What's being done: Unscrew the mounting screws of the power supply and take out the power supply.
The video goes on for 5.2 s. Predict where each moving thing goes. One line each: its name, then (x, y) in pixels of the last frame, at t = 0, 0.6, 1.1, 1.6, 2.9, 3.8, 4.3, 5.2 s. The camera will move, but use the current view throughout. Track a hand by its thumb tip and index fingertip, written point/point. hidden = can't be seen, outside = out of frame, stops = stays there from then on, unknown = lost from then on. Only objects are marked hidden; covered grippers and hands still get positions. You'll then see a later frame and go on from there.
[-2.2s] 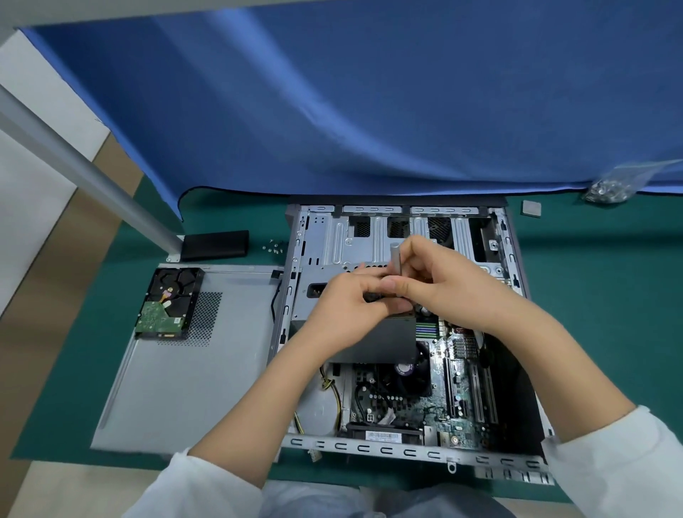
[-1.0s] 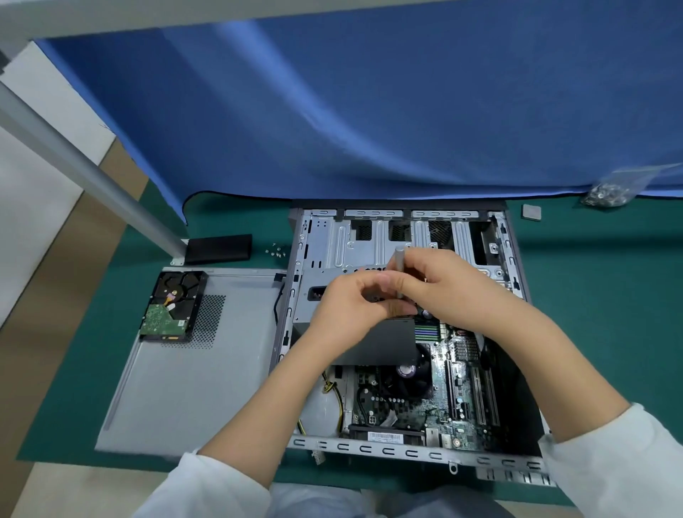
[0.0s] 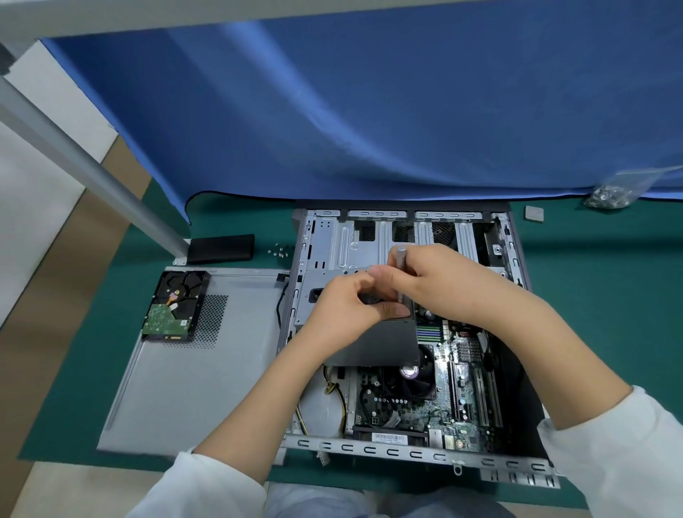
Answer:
gray metal power supply: (371, 342) (375, 339) (374, 340) (372, 339) (364, 321) (400, 321) stops
slim silver screwdriver: (401, 269) (404, 271) (398, 271) (397, 266) hidden (342, 248) (328, 241) (341, 218)
small silver screw: hidden hidden hidden hidden hidden (322, 251) (306, 249) hidden
left hand: (408, 308)/(403, 298) (407, 312)/(397, 302) (403, 311)/(396, 301) (402, 311)/(397, 300) (344, 272)/(338, 260) (316, 252)/(311, 242) (303, 257)/(310, 250) (281, 245)/(282, 243)
right hand: (371, 266)/(397, 286) (382, 257)/(381, 265) (371, 264)/(389, 278) (376, 271)/(387, 282) (374, 341)/(383, 273) (319, 255)/(314, 247) (311, 253)/(306, 250) (319, 256)/(331, 233)

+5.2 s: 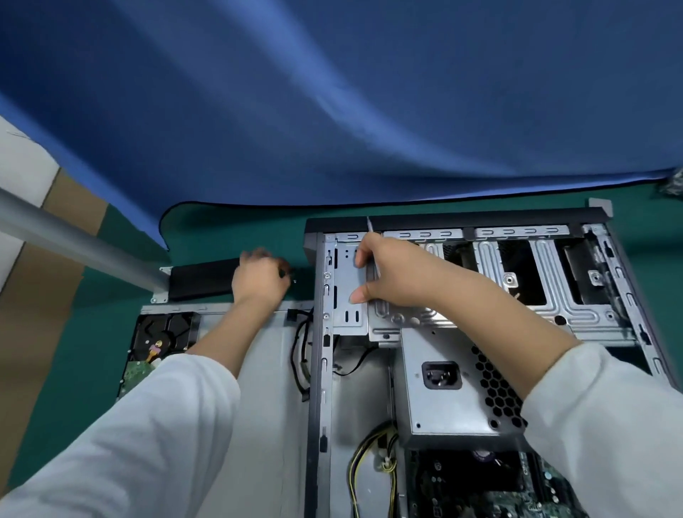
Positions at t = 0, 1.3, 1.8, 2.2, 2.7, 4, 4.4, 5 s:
gray metal power supply: (464, 393) (464, 393) (464, 393) (464, 393) (466, 398) (500, 289) (409, 291) (367, 306)
slim silver screwdriver: (372, 244) (374, 298) (405, 306) (422, 325) stops
left hand: (286, 271)/(286, 267) (326, 317)/(311, 299) (330, 318)/(311, 298) (343, 331)/(323, 297) (434, 488)/(370, 333) (466, 398)/(426, 317) (337, 474)/(319, 321) (168, 402)/(197, 334)
right hand: (346, 300)/(359, 265) (388, 301)/(391, 295) (427, 309)/(422, 311) (428, 382)/(420, 308) (477, 498)/(452, 319) outside/(592, 254) (540, 339)/(453, 271) (420, 365)/(429, 312)

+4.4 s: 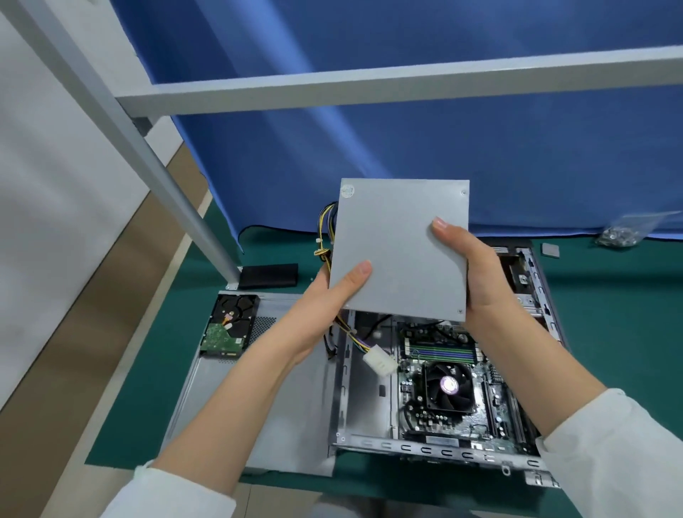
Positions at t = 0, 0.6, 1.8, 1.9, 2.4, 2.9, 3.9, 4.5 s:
gray metal power supply: (400, 248) (385, 259) (353, 285) (333, 287) (269, 327) (281, 333) (278, 321) (278, 317)
left hand: (372, 261)/(360, 257) (295, 279)/(300, 265) (310, 294)/(299, 300) (291, 301)/(283, 308) (245, 330)/(234, 346) (261, 334)/(237, 351) (247, 340)/(232, 339) (310, 369)/(305, 311)
right hand: (428, 230)/(415, 231) (398, 250)/(407, 251) (366, 273)/(384, 271) (340, 271)/(361, 272) (300, 352)/(304, 305) (316, 343)/(303, 309) (314, 351)/(302, 310) (333, 322)/(324, 285)

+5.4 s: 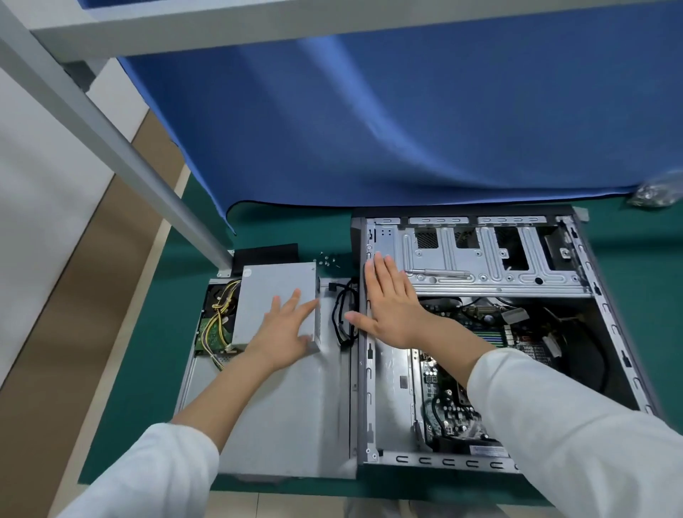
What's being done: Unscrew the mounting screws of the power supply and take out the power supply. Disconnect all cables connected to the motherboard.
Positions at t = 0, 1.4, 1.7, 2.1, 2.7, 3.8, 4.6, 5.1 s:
gray metal power supply: (275, 305) (261, 300) stops
left hand: (315, 330)/(317, 293) (373, 320)/(349, 298) (483, 384)/(453, 327) (499, 409)/(485, 340) (499, 408)/(487, 344) (516, 392)/(518, 364) (580, 418)/(568, 416) (579, 416)/(561, 412)
right hand: (347, 308)/(367, 258) (484, 348)/(473, 348) (483, 348)/(473, 344) (539, 411)/(537, 410) (568, 409)/(554, 409) (583, 340)/(565, 318) (600, 343)/(587, 292) (600, 315)/(610, 289)

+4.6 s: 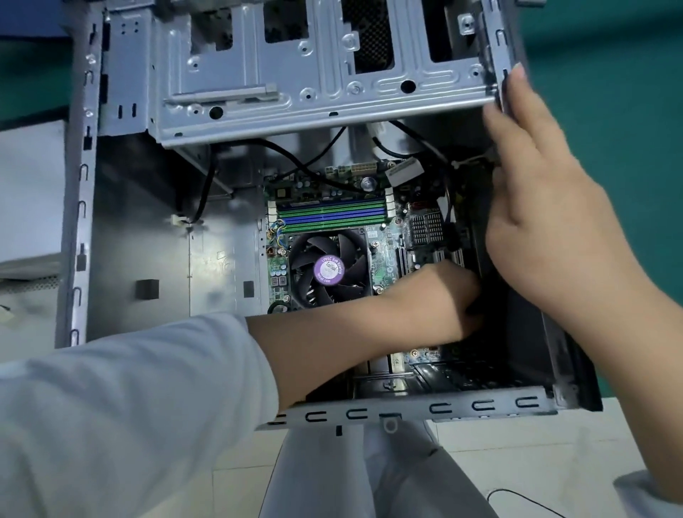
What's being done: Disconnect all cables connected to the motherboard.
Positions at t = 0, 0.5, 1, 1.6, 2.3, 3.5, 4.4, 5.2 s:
left hand: (477, 309)/(455, 310) (478, 306)/(448, 306) (477, 305)/(450, 310) (480, 309)/(458, 312) (488, 326)/(449, 306) (481, 303)/(452, 307) (478, 306)/(452, 303) (482, 308)/(457, 311)
right hand: (505, 191)/(491, 93) (505, 134)/(538, 82) (503, 139)/(540, 83) (499, 141)/(534, 87) stops

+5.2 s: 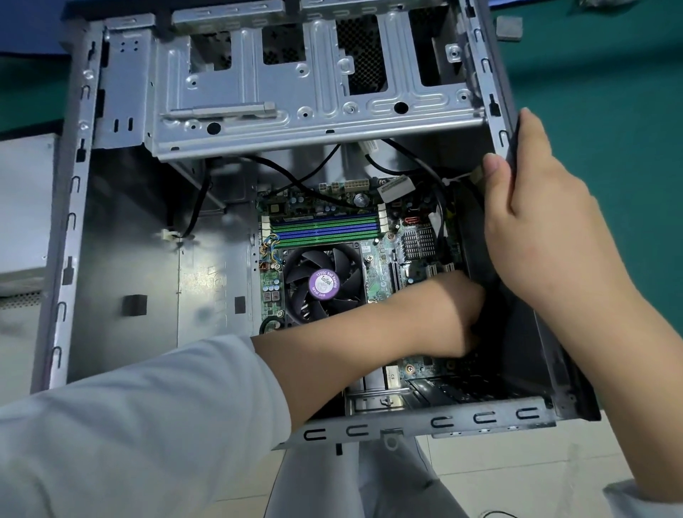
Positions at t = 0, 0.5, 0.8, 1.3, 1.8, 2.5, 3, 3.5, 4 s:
black motherboard cable: hidden hidden (479, 250) (481, 249) (480, 263) hidden hidden hidden (479, 266)
left hand: (477, 321)/(453, 324) (474, 321)/(450, 323) (472, 317)/(447, 320) (467, 318)/(454, 332) (470, 312)/(447, 313) (478, 317)/(457, 316) (478, 316)/(462, 313) (471, 311)/(460, 304) (471, 313)/(452, 314)

